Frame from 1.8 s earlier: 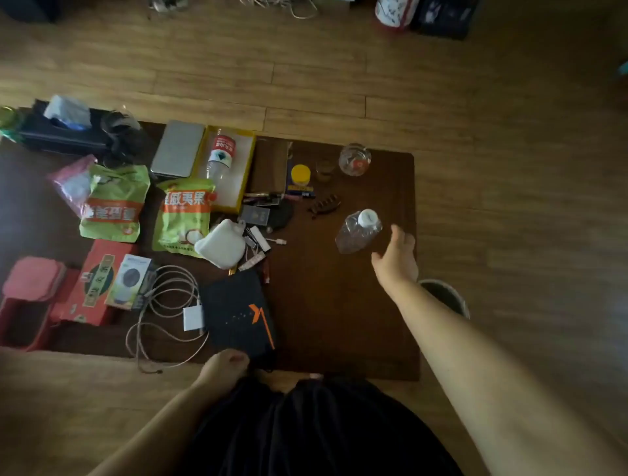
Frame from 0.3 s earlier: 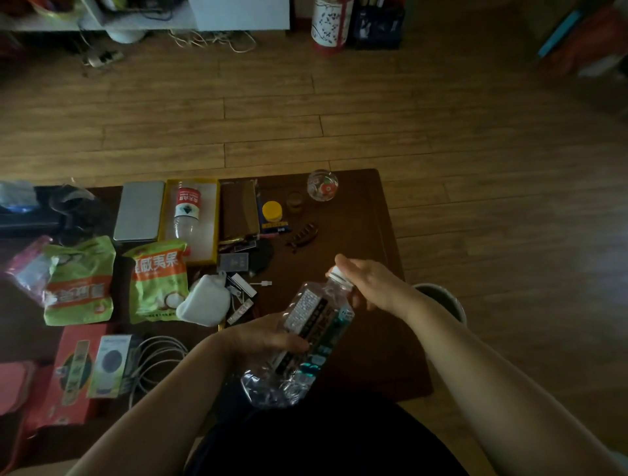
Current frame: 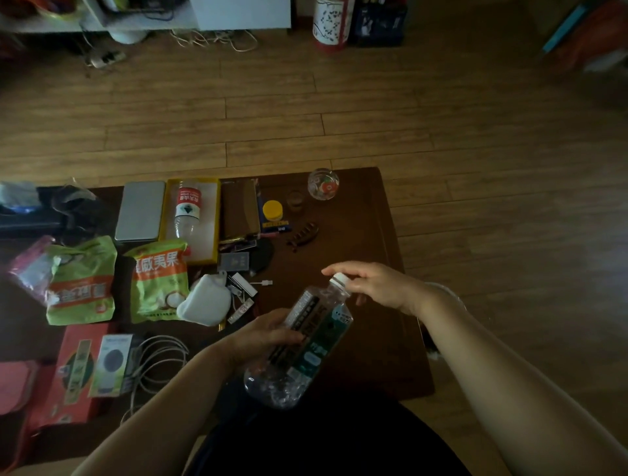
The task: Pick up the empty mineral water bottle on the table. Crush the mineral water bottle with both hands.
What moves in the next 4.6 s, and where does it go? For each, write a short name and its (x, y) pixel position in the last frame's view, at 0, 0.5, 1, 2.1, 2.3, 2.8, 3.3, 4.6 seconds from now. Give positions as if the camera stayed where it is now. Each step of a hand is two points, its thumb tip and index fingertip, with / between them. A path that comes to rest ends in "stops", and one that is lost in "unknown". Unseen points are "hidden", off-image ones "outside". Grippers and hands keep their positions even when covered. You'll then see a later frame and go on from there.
clear plastic bottle with teal label: (300, 345) (329, 314) (327, 301) (319, 303) (320, 305) (312, 308) (321, 307) (329, 310)
white bottle cap: (341, 282) (345, 264) hidden (353, 283) stops
left hand: (307, 340)/(310, 321) (327, 295)/(321, 283) (316, 281)/(309, 277) (318, 296)/(306, 279) (315, 297)/(309, 281) (291, 289)/(292, 287) (300, 290)/(298, 284) (310, 287)/(312, 286)
right hand: (341, 281)/(320, 274) (344, 256)/(340, 255) (341, 271)/(337, 263) (305, 271)/(305, 273) (306, 267)/(305, 272) (310, 276)/(305, 272) (292, 291)/(294, 277) (311, 277)/(308, 270)

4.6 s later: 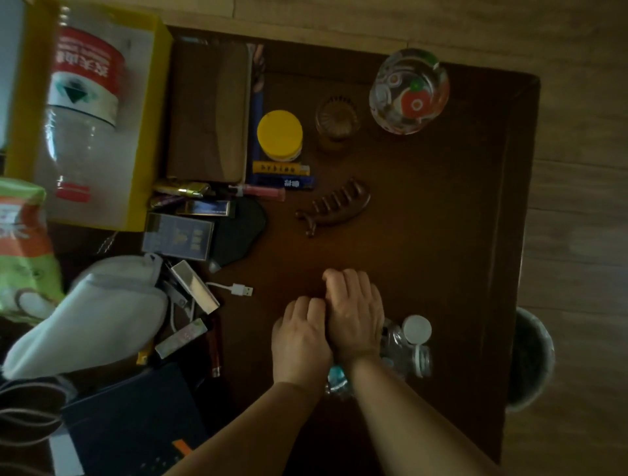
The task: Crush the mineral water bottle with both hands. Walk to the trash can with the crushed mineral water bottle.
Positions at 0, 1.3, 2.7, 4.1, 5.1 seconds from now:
clear plastic bottle with teal label: (348, 359) (362, 367) (364, 368) outside outside
white bottle cap: (416, 329) (416, 329) (441, 390) outside hidden
left hand: (324, 322)/(326, 315) (369, 318)/(366, 308) (396, 319)/(365, 324) outside outside
right hand: (329, 292)/(327, 277) (358, 331)/(375, 305) (429, 391)/(440, 372) outside outside

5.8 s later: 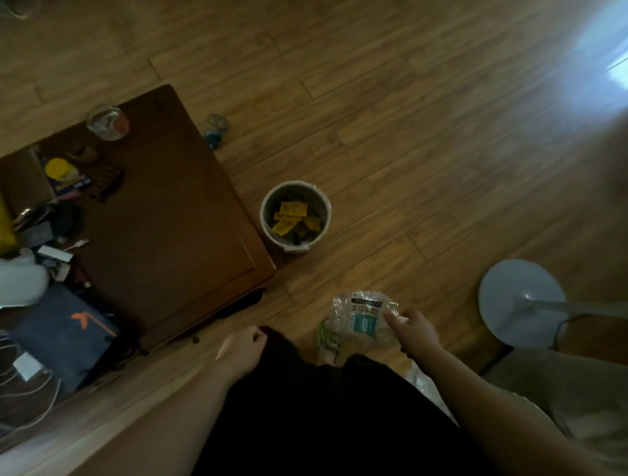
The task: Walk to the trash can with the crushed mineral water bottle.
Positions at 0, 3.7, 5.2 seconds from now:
clear plastic bottle with teal label: (363, 319) outside outside
left hand: (265, 332)/(268, 344) outside outside
right hand: (384, 308)/(395, 317) outside outside

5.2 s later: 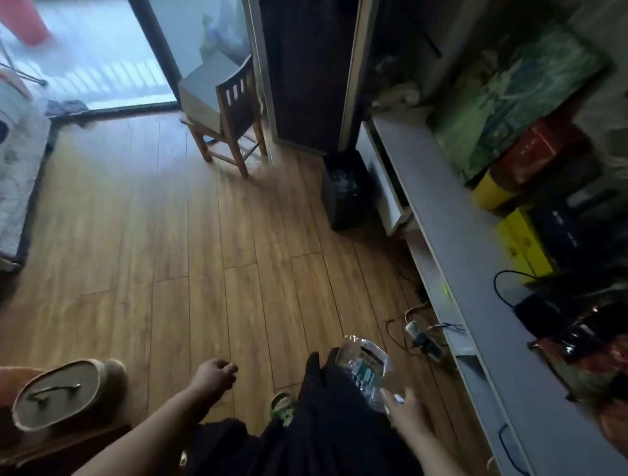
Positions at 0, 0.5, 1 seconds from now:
clear plastic bottle with teal label: (365, 369) (392, 235) (370, 179)
white bottle cap: (398, 398) (415, 240) hidden
left hand: (234, 369)/(237, 373) (284, 227)/(286, 236) (282, 165)/(282, 172)
right hand: (379, 394)/(404, 390) (401, 233)/(413, 241) (377, 175)/(387, 186)

